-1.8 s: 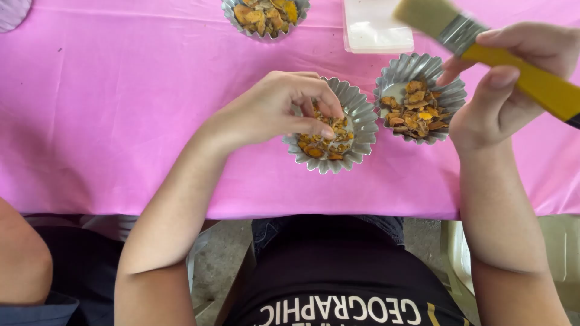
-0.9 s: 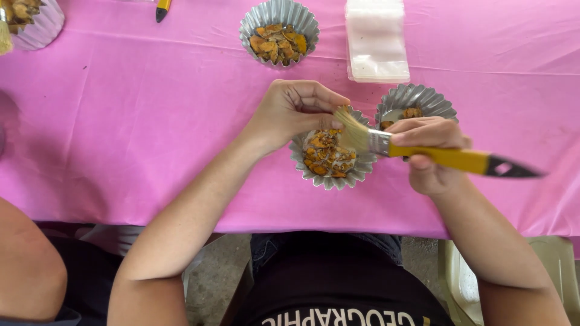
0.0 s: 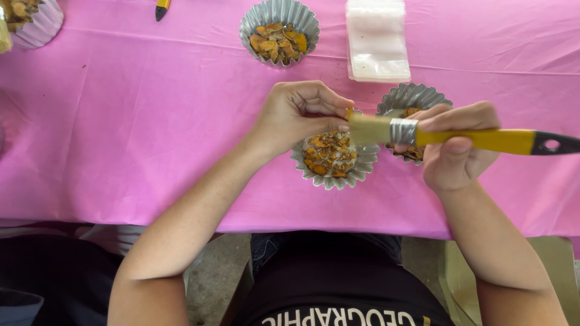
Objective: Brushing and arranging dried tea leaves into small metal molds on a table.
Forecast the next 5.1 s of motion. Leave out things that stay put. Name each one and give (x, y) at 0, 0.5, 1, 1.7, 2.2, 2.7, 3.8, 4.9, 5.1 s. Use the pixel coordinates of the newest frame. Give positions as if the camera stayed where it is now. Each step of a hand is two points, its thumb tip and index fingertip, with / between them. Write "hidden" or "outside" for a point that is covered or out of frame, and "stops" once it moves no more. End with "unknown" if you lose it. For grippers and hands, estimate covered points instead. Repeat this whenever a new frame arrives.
yellow-handled paintbrush: (458, 138) (468, 132) (458, 140) (394, 122) (427, 121) (432, 145) (426, 161) (431, 165) (433, 138)
dried orange slice: (350, 114) (354, 121) (349, 121) (352, 122) (348, 97) (339, 98) (344, 105) stops
left hand: (347, 128)/(348, 108) (349, 134)/(350, 114) (345, 130)/(344, 109) (348, 122)/(347, 116) (340, 105)/(338, 103) (329, 100)/(328, 100) (336, 106)/(338, 108) (339, 110)/(334, 115) (335, 110)/(331, 113)
right hand: (459, 141)/(435, 123) (468, 140)/(444, 114) (457, 150)/(433, 120) (377, 135)/(377, 135) (420, 127)/(405, 104) (430, 146)/(411, 132) (418, 169)/(398, 150) (431, 179)/(403, 165) (429, 133)/(414, 120)

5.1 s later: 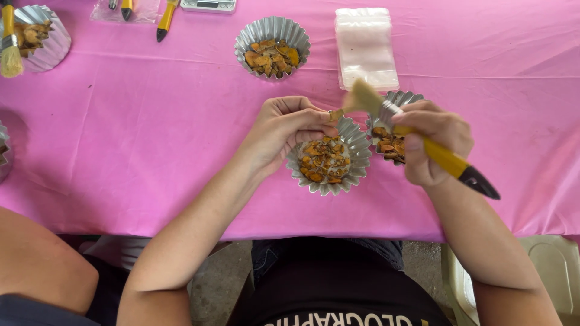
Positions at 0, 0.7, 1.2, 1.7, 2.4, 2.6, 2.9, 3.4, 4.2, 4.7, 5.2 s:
yellow-handled paintbrush: (419, 140) (415, 139) (465, 95) (491, 91) (415, 124) (413, 125) (413, 125) (445, 148) (413, 144) (405, 141) (412, 134)
dried orange slice: (336, 115) (331, 116) (346, 124) hidden hidden hidden hidden hidden hidden hidden hidden
dried orange slice: hidden hidden hidden hidden hidden hidden hidden (332, 144) (332, 128) (336, 128) (339, 129)
left hand: (325, 117)/(321, 121) (322, 117)/(324, 120) (339, 124)/(335, 127) (368, 112)/(422, 93) (298, 143)/(302, 161) (308, 153)/(306, 150) (307, 141)/(303, 157) (322, 150)/(345, 144) (331, 124)/(341, 120) (331, 119)/(340, 119) (335, 122)/(340, 123)
right hand: (413, 135)/(400, 124) (402, 138)/(390, 126) (461, 85)/(453, 73) (494, 85)/(492, 66) (405, 125)/(401, 107) (402, 125)/(398, 108) (404, 125)/(398, 108) (446, 157)/(421, 128) (392, 143)/(377, 131) (382, 141)/(374, 124) (392, 138)/(381, 120)

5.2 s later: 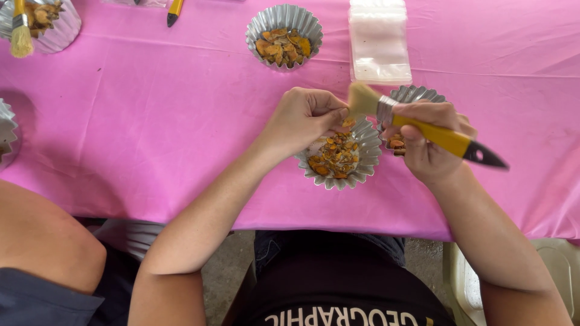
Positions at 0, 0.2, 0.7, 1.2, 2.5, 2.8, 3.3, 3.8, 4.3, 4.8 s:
yellow-handled paintbrush: (424, 129) (414, 143) (414, 143) (401, 111) (398, 127) (398, 141) (390, 144) (412, 129) (430, 113) (434, 106)
dried orange slice: (349, 121) (348, 119) (349, 117) (351, 115) hidden (348, 78) (347, 79) (346, 82) stops
left hand: (345, 114)/(350, 115) (345, 111)/(352, 111) (344, 110)/(350, 111) (349, 109)/(355, 108) (337, 89)/(341, 70) (336, 92)/(340, 74) (337, 95)/(343, 77) stops
right hand: (403, 132)/(393, 114) (389, 145)/(386, 131) (391, 145)/(384, 132) (383, 117)/(375, 115) (399, 125)/(387, 117) (394, 142)/(379, 130) (385, 146)/(366, 135) (413, 138)/(384, 125) (444, 124)/(412, 110) (448, 104)/(414, 97)

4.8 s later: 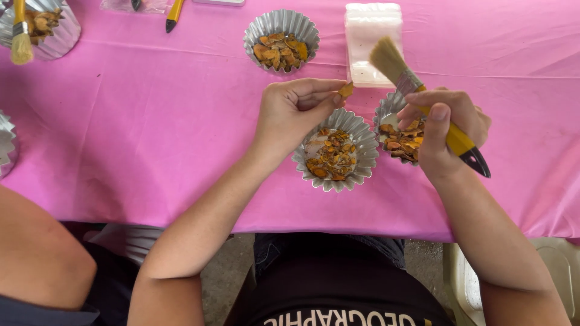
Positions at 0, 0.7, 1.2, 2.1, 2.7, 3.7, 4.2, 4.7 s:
yellow-handled paintbrush: (430, 110) (415, 126) (403, 135) (398, 135) (426, 135) (443, 132) (426, 135) (461, 97)
dried orange slice: (346, 91) (343, 89) hidden hidden (349, 101) (353, 107) (358, 112) (363, 116)
left hand: (339, 101)/(343, 85) (339, 98)/(341, 84) (336, 105)/(338, 76) (343, 114)/(346, 75) (346, 110)/(344, 71) (347, 114)/(347, 66) (349, 117)/(348, 67) (354, 124)/(362, 82)
right hand: (443, 108)/(410, 101) (421, 131)/(393, 120) (411, 149)/(379, 138) (399, 135)/(378, 137) (443, 134)/(408, 132) (462, 122)/(421, 125) (430, 118)/(398, 131) (473, 76)/(433, 91)

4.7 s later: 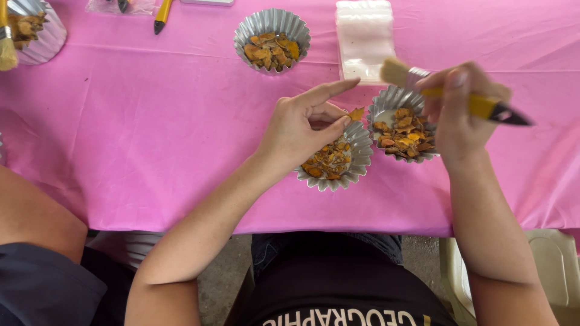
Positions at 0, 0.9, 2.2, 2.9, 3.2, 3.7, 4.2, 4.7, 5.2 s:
yellow-handled paintbrush: (453, 93) (488, 70) (439, 91) (414, 114) (427, 110) (460, 116) (470, 121) (487, 122) (481, 127)
fluted metal mold with small dried bits: (331, 150) (331, 150) (377, 136) (378, 144) stops
fluted metal mold with dried slices: (408, 123) (408, 123) (459, 118) stops
small dried orange piece: hidden hidden hidden hidden hidden hidden hidden (378, 129) (383, 117)
left hand: (348, 123)/(354, 81) (322, 125)/(321, 118) (375, 122)/(369, 106) (380, 132)/(375, 127) (327, 136)/(342, 148) (359, 144)/(354, 148) (370, 146)/(372, 150) (383, 124)/(380, 121) (378, 121)/(381, 88)
right hand: (464, 71)/(425, 87) (506, 47)/(477, 46) (427, 105)/(420, 94) (402, 128)/(394, 116) (410, 115)/(408, 112) (424, 128)/(427, 112) (463, 128)/(443, 107) (495, 132)/(455, 106) (490, 137)/(455, 116)

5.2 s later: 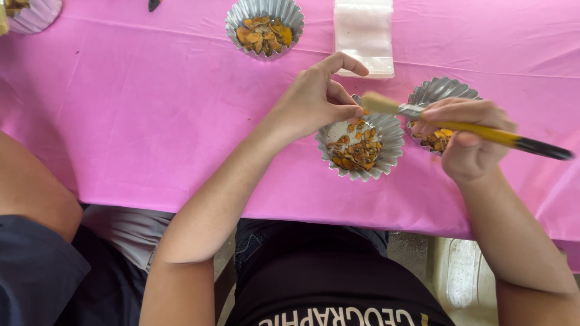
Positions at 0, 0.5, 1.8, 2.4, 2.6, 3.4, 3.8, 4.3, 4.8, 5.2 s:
yellow-handled paintbrush: (462, 128) (442, 118) (465, 139) (460, 118) (448, 128) (465, 103) (499, 82) (545, 73) (518, 89) (485, 100)
small dried orange piece: (365, 111) (367, 110) (381, 88) (373, 82) (374, 83) (377, 89) (386, 95) hidden hidden hidden
left hand: (360, 115)/(366, 80) (363, 113)/(365, 78) (377, 91)/(374, 89) (368, 82)/(369, 80) (370, 85)/(370, 84) (371, 88)/(370, 89) (380, 96)/(380, 93) (417, 111)/(440, 120) (337, 122)/(346, 116) (339, 123)/(335, 137)
right hand: (469, 138)/(438, 115) (442, 118)/(416, 108) (475, 149)/(454, 133) (461, 108)/(445, 105) (444, 132)/(445, 112) (461, 106)/(458, 92) (496, 80)/(490, 67) (575, 76)/(543, 60) (536, 99)/(518, 72) (495, 105)/(480, 79)

